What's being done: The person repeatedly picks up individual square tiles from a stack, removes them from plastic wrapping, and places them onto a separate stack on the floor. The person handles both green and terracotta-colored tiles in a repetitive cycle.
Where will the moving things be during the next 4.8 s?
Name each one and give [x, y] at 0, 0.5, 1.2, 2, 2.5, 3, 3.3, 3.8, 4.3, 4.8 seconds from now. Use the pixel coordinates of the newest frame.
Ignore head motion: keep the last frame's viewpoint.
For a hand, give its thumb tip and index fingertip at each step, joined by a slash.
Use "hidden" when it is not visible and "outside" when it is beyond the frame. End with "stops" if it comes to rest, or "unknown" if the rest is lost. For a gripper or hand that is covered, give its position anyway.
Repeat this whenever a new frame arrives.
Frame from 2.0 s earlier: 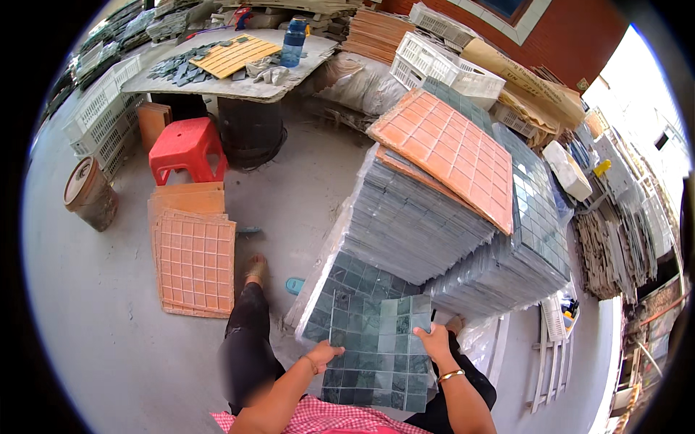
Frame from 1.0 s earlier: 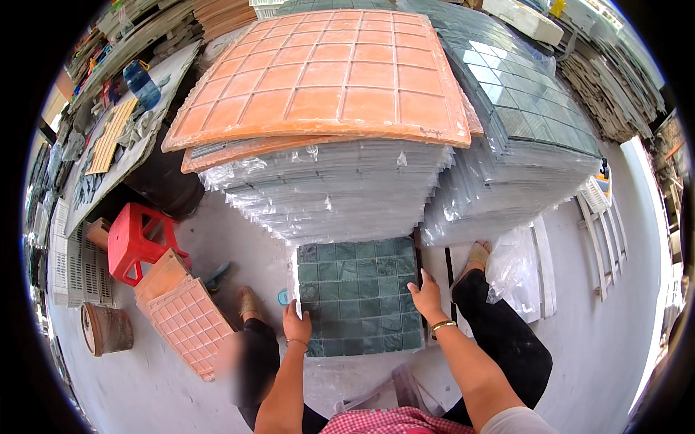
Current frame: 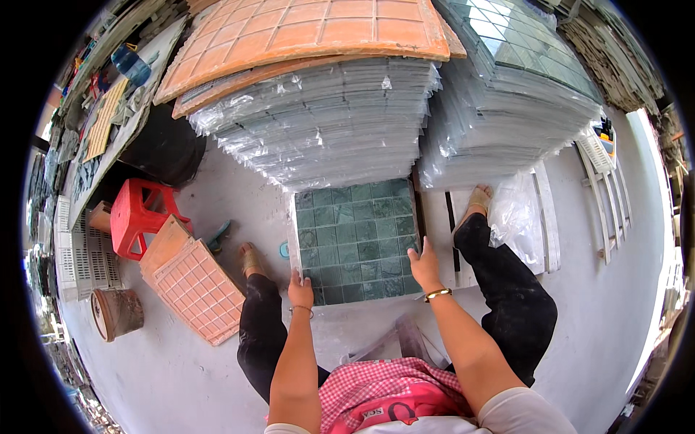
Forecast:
clear plastic film sheet: hidden hidden hidden [527, 222] [395, 295] [369, 333] [333, 319] [350, 306] [350, 307] [347, 249]
clear plastic film sheet: hidden hidden hidden [531, 231] [390, 281] [434, 226] [524, 204] [516, 219] stops
left hand: [307, 278]/[295, 269] [313, 286]/[301, 276] [319, 292]/[306, 285] [336, 301]/[318, 287] [365, 309]/[368, 305] [282, 327]/[290, 323] [256, 314]/[264, 311] [333, 282]/[325, 280] [260, 294]/[260, 289] [372, 300]/[354, 279]
right hand: [409, 251]/[426, 237] [401, 266]/[420, 243] [393, 275]/[422, 255] [496, 201]/[501, 195] [410, 281]/[402, 262] [473, 206]/[479, 205] [536, 206]/[540, 205] [354, 316]/[352, 275] [389, 281]/[388, 285] [380, 206]/[382, 196]

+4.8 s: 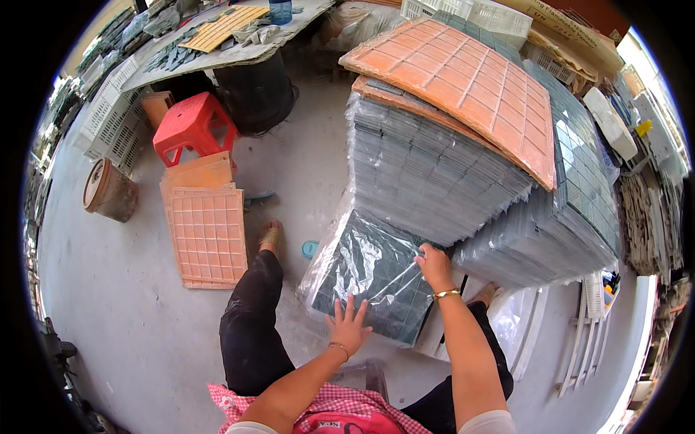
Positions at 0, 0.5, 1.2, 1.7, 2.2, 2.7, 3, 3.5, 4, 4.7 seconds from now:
terracotta-colored grid tray: [462, 87] [462, 87] [462, 87] [462, 87] [462, 87] [479, 73] [480, 54] [475, 70] [456, 84] [415, 96]
left hand: [368, 329]/[365, 303] [380, 339]/[374, 308] [369, 334]/[363, 306] [371, 333]/[365, 306] [335, 325]/[331, 308] [351, 313]/[346, 302] [352, 314]/[346, 304] [356, 309]/[352, 295] [413, 255]/[433, 254] [376, 169]/[406, 178]
right hand: [418, 257]/[424, 250] [383, 293]/[386, 272] [392, 281]/[397, 259] [387, 295]/[393, 276] [500, 179]/[479, 183] [560, 140]/[545, 138] [577, 121]/[565, 113] [556, 138]/[546, 134] [542, 169]/[513, 177] [455, 186]/[428, 200]

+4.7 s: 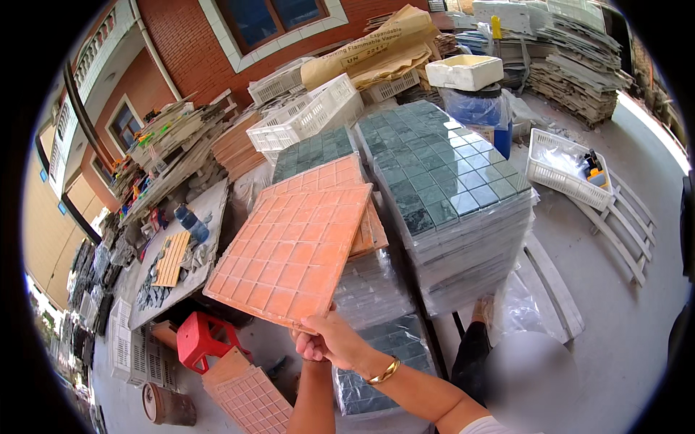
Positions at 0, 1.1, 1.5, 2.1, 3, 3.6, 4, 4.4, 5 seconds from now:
terracotta-colored grid tray: [293, 253] [300, 261] [301, 262] [303, 264] [301, 240] [300, 245] [299, 247] [297, 243] [303, 228]
left hand: [294, 320]/[309, 315] [215, 291]/[230, 276] [221, 308]/[227, 290] [227, 298]/[232, 285] [272, 354]/[207, 303] [303, 328]/[290, 297] [294, 336]/[291, 303] [291, 329]/[285, 297] [289, 315]/[273, 273]
right hand: [306, 316]/[299, 333] [336, 314]/[320, 320] [336, 318]/[315, 318] [332, 327]/[314, 327] [303, 325]/[281, 336] [303, 340]/[310, 353] [365, 311]/[381, 300] [339, 223]/[319, 231] [335, 275]/[330, 277]

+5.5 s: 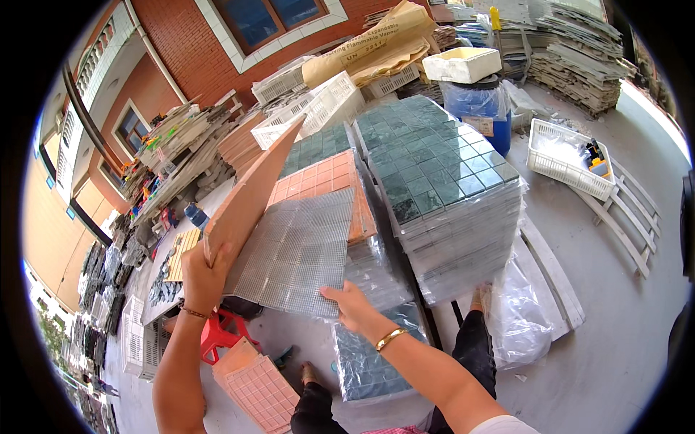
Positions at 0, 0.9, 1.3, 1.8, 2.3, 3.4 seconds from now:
terracotta-colored grid tray: [250, 195] [168, 346] [233, 419] [255, 405] stops
green mosaic tile sheet: [293, 253] [311, 261] [317, 256] [311, 258] [302, 267] [238, 390]
left hand: [224, 246]/[219, 241] [135, 357]/[132, 351] [228, 400]/[223, 396] [276, 385]/[269, 380] [259, 275]/[259, 289] [212, 381]/[205, 371]
right hand: [324, 289]/[323, 287] [364, 279]/[362, 274] [377, 277]/[376, 271] [374, 273]/[370, 269] [358, 233]/[360, 246] [294, 385]/[282, 334]

